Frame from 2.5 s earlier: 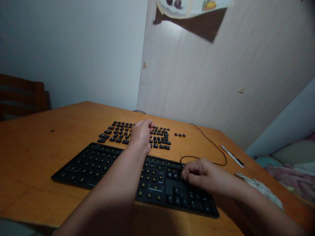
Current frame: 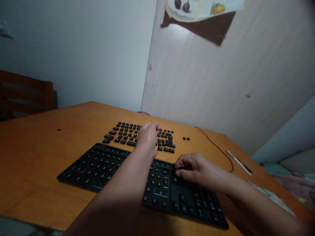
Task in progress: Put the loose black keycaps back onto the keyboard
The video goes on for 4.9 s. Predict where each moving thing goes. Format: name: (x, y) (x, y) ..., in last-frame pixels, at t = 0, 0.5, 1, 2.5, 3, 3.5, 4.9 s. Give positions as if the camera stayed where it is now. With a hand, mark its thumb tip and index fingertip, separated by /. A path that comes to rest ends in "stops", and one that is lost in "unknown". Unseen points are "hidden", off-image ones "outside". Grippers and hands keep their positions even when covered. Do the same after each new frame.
small black keycap: (184, 138) (184, 138) (184, 138) (184, 138) (184, 138) (184, 138) (182, 172)
right hand: (180, 174)/(178, 173) (180, 177)/(178, 178) (179, 177)/(179, 178) (185, 178)/(182, 184) (190, 143)/(187, 142) (186, 139)/(185, 137) (186, 176)/(186, 181)

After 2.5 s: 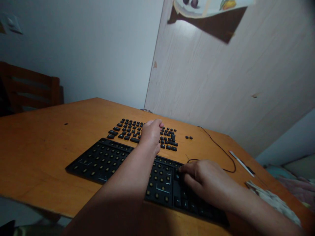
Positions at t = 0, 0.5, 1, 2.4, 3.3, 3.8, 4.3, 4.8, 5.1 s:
small black keycap: (187, 137) (187, 137) (187, 136) (185, 169) (183, 169) (182, 168) (174, 186) (176, 170) (188, 148)
left hand: (162, 122)/(162, 124) (162, 122)/(163, 123) (163, 122)/(163, 124) (163, 123)/(163, 124) (163, 123)/(164, 125) (163, 123)/(164, 125) (163, 123)/(164, 124) (170, 124)/(170, 127) (188, 144)/(191, 144)
right hand: (187, 176)/(184, 181) (193, 142)/(189, 140) (188, 138)/(188, 136) (188, 174)/(187, 178) (185, 172)/(185, 173) (185, 171)/(184, 171) (182, 191)/(178, 189) (178, 171)/(177, 174) (191, 147)/(188, 153)

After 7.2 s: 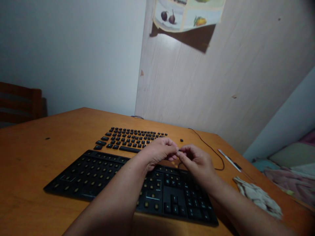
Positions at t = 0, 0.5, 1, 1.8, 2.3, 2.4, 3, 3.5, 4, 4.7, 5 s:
small black keycap: (177, 152) (177, 151) (176, 154) (174, 172) stops
left hand: (178, 150)/(178, 150) (178, 150)/(175, 144) (177, 152)/(175, 145) (171, 146)/(170, 142) (170, 145)/(169, 143) stops
right hand: (179, 154)/(179, 154) (178, 156)/(175, 153) (178, 158)/(176, 156) (178, 178)/(176, 179) (178, 178)/(176, 180) (179, 178)/(175, 179) (180, 177)/(178, 181) (175, 173)/(175, 177) (175, 174)/(175, 176) (176, 172)/(176, 176) (176, 176)/(176, 177)

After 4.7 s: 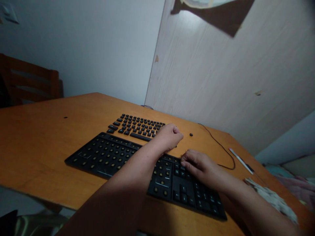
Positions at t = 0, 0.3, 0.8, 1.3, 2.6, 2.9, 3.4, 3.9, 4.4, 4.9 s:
right hand: (184, 164)/(184, 167) (185, 167)/(185, 168) (186, 171)/(184, 170) (186, 169)/(184, 169) (184, 169)/(185, 172) (184, 169)/(185, 173) (190, 178)/(181, 172) (195, 174)/(189, 176) (194, 174)/(190, 179) (201, 140)/(197, 137)

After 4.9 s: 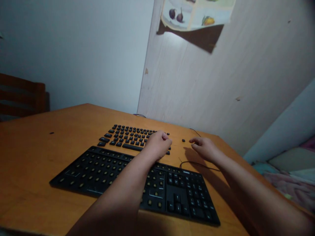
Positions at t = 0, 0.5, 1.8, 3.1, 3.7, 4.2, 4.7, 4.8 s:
small black keycap: (184, 140) (183, 140) (182, 174) stops
left hand: (170, 141)/(168, 143) (170, 142)/(168, 143) (171, 143)/(169, 144) (171, 142)/(169, 143) (171, 143)/(169, 144) (171, 142)/(169, 144) (166, 135)/(165, 136) (163, 132)/(162, 131)
right hand: (193, 146)/(189, 143) (184, 142)/(183, 141) (186, 181)/(185, 179) (186, 179)/(184, 181) (187, 181)/(185, 183) (187, 184)/(183, 188) (191, 183)/(183, 182) (190, 184)/(184, 185)

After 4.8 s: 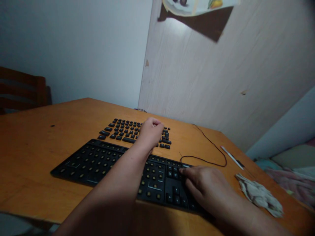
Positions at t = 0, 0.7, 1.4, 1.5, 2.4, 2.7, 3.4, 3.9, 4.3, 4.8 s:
left hand: (163, 125)/(162, 125) (146, 117)/(146, 118) (137, 113)/(137, 115) (136, 113)/(136, 115) (127, 111)/(129, 111) (126, 110)/(128, 111) (126, 110)/(129, 115) (121, 105)/(125, 112) (76, 75)/(84, 85) (80, 111)/(81, 115)
right hand: (189, 177)/(183, 178) (190, 175)/(183, 177) (197, 151)/(191, 150) (197, 150)/(192, 149) (192, 147)/(189, 146) (193, 147)/(189, 145) (191, 147)/(188, 145) (193, 146)/(191, 144) (195, 147)/(192, 145) (194, 148)/(194, 145)

